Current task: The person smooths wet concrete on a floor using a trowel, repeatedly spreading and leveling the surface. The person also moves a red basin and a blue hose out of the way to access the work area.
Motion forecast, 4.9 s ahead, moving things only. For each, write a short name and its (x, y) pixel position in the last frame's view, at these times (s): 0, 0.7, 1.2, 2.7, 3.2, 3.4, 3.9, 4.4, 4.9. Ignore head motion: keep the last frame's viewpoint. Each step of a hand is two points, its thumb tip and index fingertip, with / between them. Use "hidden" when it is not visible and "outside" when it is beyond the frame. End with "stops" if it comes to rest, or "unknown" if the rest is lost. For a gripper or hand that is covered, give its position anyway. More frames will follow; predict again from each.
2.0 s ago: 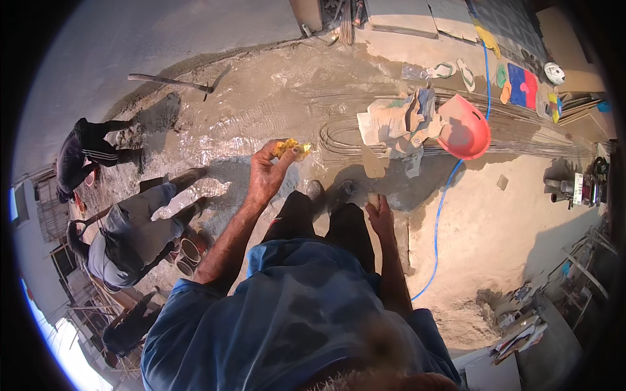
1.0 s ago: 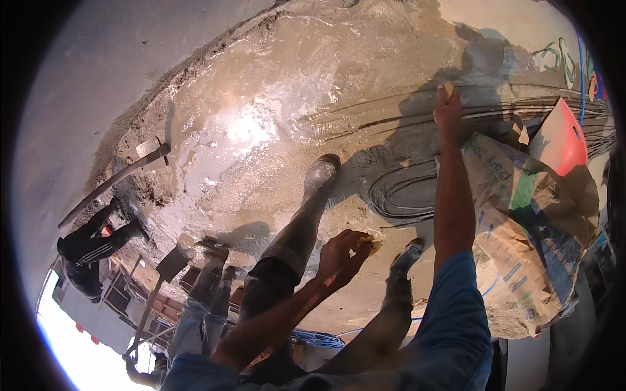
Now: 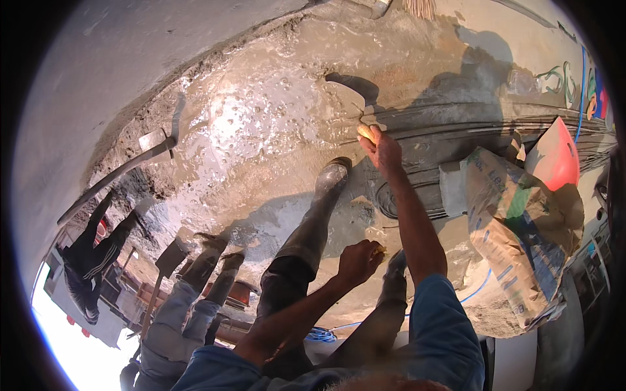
trowel with wooden handle: (356, 113) (388, 182) (439, 300) (393, 338) (439, 343) (456, 340) (449, 338) (488, 325) hidden
small yellow piece of food: (379, 252) (366, 263) (404, 299) hidden hidden hidden hidden hidden hidden
empty paper cement bag: (518, 230) (518, 230) (518, 230) (518, 230) (518, 230) (518, 230) (531, 224) (497, 183) (504, 190)
left hand: (382, 255)/(379, 250) (365, 266)/(363, 260) (400, 303)/(404, 290) unknown
right hand: (366, 130)/(378, 126) (381, 208)/(392, 204) (415, 304)/(419, 306) (363, 345)/(370, 338) (421, 353)/(413, 352) (442, 346)/(436, 345) (441, 341)/(432, 341) (474, 331)/(471, 332) (485, 245)/(471, 236)

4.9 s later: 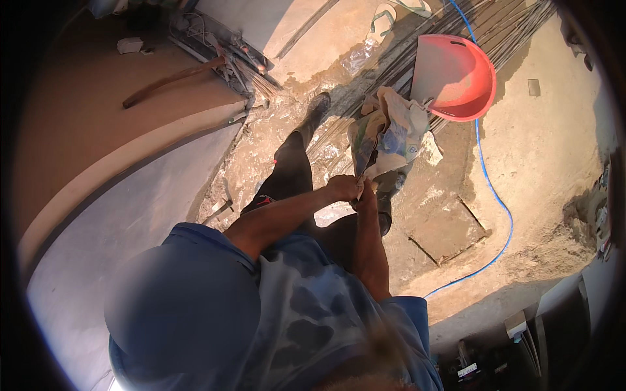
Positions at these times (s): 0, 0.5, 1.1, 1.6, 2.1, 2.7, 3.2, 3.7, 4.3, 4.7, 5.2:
trowel with wooden handle: hidden hidden (391, 178) (333, 71) (266, 21) (290, 36) (410, 174) (420, 207) (426, 227) (418, 268) (396, 285)
empty paper cement bag: (386, 135) (381, 140) (382, 133) (303, 63) (224, 22) (220, 29) (233, 29) stops
torn scrap of paper: (430, 149) (430, 149) (430, 149) (430, 149) (430, 149) (430, 149) (430, 149) (400, 140) (402, 134) (435, 147) (452, 171)
left hand: (357, 193)/(345, 191) (380, 144)/(361, 146) (375, 136)/(371, 137) (270, 46)/(275, 54) (202, 22)/(206, 28) (192, 36)/(190, 41) (338, 86)/(328, 81) (355, 116)/(348, 117) (413, 150)/(404, 146) (452, 170)/(443, 162) (479, 232)/(476, 229)
right hand: (360, 180)/(353, 181) (361, 188)/(357, 188) (374, 182)/(367, 185) (313, 99)/(314, 99) (241, 42)/(244, 45) (270, 58)/(277, 66) (389, 181)/(387, 186) (399, 211)/(397, 213) (405, 228)/(403, 229) (402, 269)/(400, 270) (392, 285)/(380, 282)

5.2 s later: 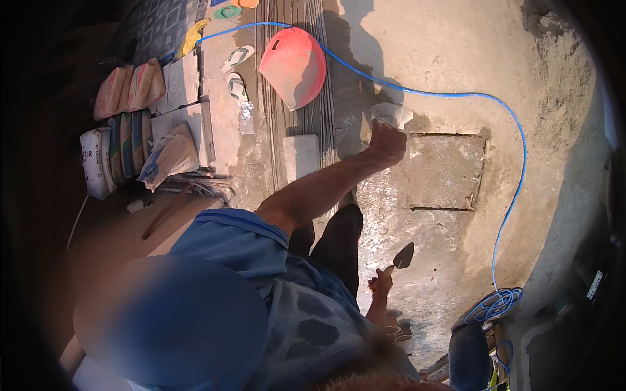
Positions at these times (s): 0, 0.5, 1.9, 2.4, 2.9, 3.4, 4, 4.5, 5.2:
trowel with wooden handle: (399, 263) (393, 214) (317, 148) (328, 180) (328, 185) (330, 178) (326, 183) (318, 179) (337, 43)
torn scrap of paper: (389, 115) (422, 172) stops
square concrete slab: (302, 156) (302, 156) (305, 169) (300, 184) (303, 196) (238, 176) (221, 155) (220, 165) (220, 165)
red plastic scoop basin: (292, 67) (292, 67) (292, 67) (292, 67) (292, 67) (292, 67) (292, 67) (292, 67) (307, 68)
left hand: (400, 147)/(394, 147) (367, 185)/(360, 183) (292, 149)/(288, 151) (293, 191)/(285, 180) (294, 208)/(292, 193) (231, 188)/(228, 188) (207, 168)/(205, 168) (229, 177)/(226, 179) (305, 259)/(303, 261)
right hand: (389, 265)/(379, 269) (378, 235)/(383, 239) (328, 158)/(330, 150) (333, 194)/(338, 185) (335, 201)/(338, 196) (335, 195)/(339, 193) (332, 201)/(335, 199) (323, 199)/(327, 197) (334, 67)/(342, 65)

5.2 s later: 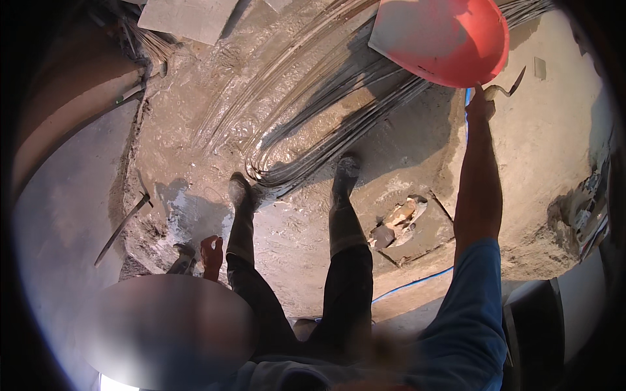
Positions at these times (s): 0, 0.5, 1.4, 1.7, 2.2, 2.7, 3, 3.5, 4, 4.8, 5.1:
trowel with wooden handle: (507, 88) (530, 116) (439, 260) (359, 203) (321, 181) (337, 196) (337, 196) (340, 192) (319, 184) (334, 186) (340, 188)
red plastic scoop basin: (442, 39) (453, 61) (398, 221) stops
bundle of bent steel rods: (318, 142) (318, 142) (304, 157) stops
few straight steel rods: hidden hidden hidden hidden hidden hidden hidden hidden (318, 175) (370, 156) (373, 159)
left hand: (220, 241)/(216, 239) (262, 233)/(256, 229) (301, 180)/(291, 171) (298, 216)/(292, 214) (296, 232)/(292, 228) (302, 251)/(299, 245) (325, 253)/(321, 248) (317, 249)/(312, 243) (303, 213)/(295, 204) (319, 207)/(317, 202) (323, 211)/(317, 203)
right hand: (472, 85)/(477, 93) (494, 113)/(494, 110) (415, 267)/(420, 267) (366, 227)/(367, 216) (327, 191)/(330, 188) (341, 211)/(346, 213) (337, 196)/(345, 202) (345, 208)/(347, 198) (330, 184)/(332, 182) (345, 191)/(348, 189) (353, 197)/(355, 194)

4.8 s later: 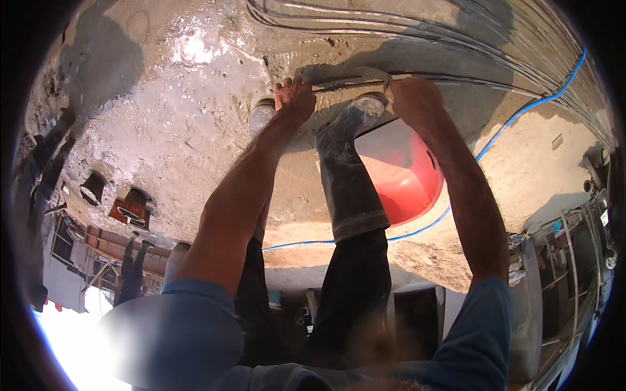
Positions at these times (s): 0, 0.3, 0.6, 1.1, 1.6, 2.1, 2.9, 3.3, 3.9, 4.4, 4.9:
trowel with wooden handle: (379, 78) (382, 87) (380, 91) (440, 76) (436, 60) (447, 69) (394, 47) (451, 53) (405, 24) outside (443, 1)
bundle of bent steel rods: (337, 20) (337, 20) (337, 15) (378, 18) (378, 18) (359, 9) outside outside hidden hidden outside
few straight steel rods: (421, 78) (418, 85) (501, 100) stops
left hand: (308, 98)/(306, 91) (314, 106)/(309, 92) (349, 34)/(347, 12) (351, 56)/(347, 39) (404, 36)/(406, 19) (422, 46)/(421, 19) outside outside unknown
right hand: (397, 93)/(398, 95) (396, 110)/(397, 106) (381, 120)/(392, 113) (429, 92)/(427, 98) (431, 65)/(428, 70) (442, 71)/(436, 75) (374, 68)/(385, 63) (428, 56)/(428, 60) (390, 49)/(400, 40) (334, 15)/(343, 6) (419, 0)/outside

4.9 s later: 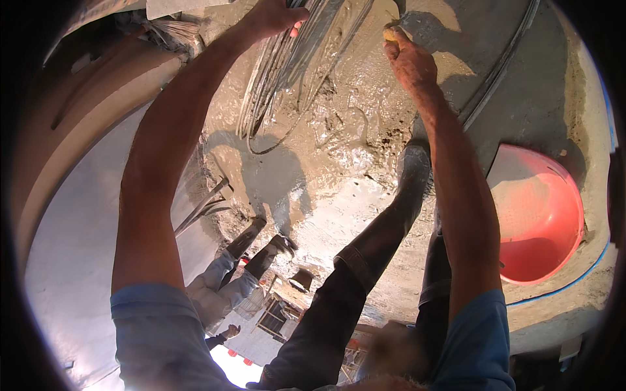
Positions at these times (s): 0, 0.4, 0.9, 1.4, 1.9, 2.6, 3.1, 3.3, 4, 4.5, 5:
trowel with wooden handle: (391, 23) (331, 154) (458, 101) (441, 115) (351, 209) (334, 210) (326, 179) (335, 196) (375, 175) (400, 167) (397, 145)
bundle of bent steel rods: (272, 64) (269, 66) (286, 80) (295, 91) (313, 87) (309, 90) (294, 104) (305, 105) (322, 94) (317, 111) (325, 109)
left hand: (299, 14)/outside (295, 17)/(281, 2) (321, 22)/(307, 10) (340, 27)/(330, 16) (344, 21)/(332, 15) (350, 24)/(335, 19) (355, 20)/(343, 17) (352, 22)/(339, 21) (356, 26)/(343, 16) (365, 24)/(348, 5) (367, 24)/(352, 9)
right hand: (382, 51)/(388, 36) (352, 172)/(347, 161) (456, 136)/(463, 119) (438, 150)/(446, 133) (357, 224)/(356, 213) (344, 220)/(342, 211) (336, 197)/(335, 187) (348, 207)/(347, 198) (387, 196)/(389, 190) (405, 191)/(416, 185) (387, 180)/(399, 176)

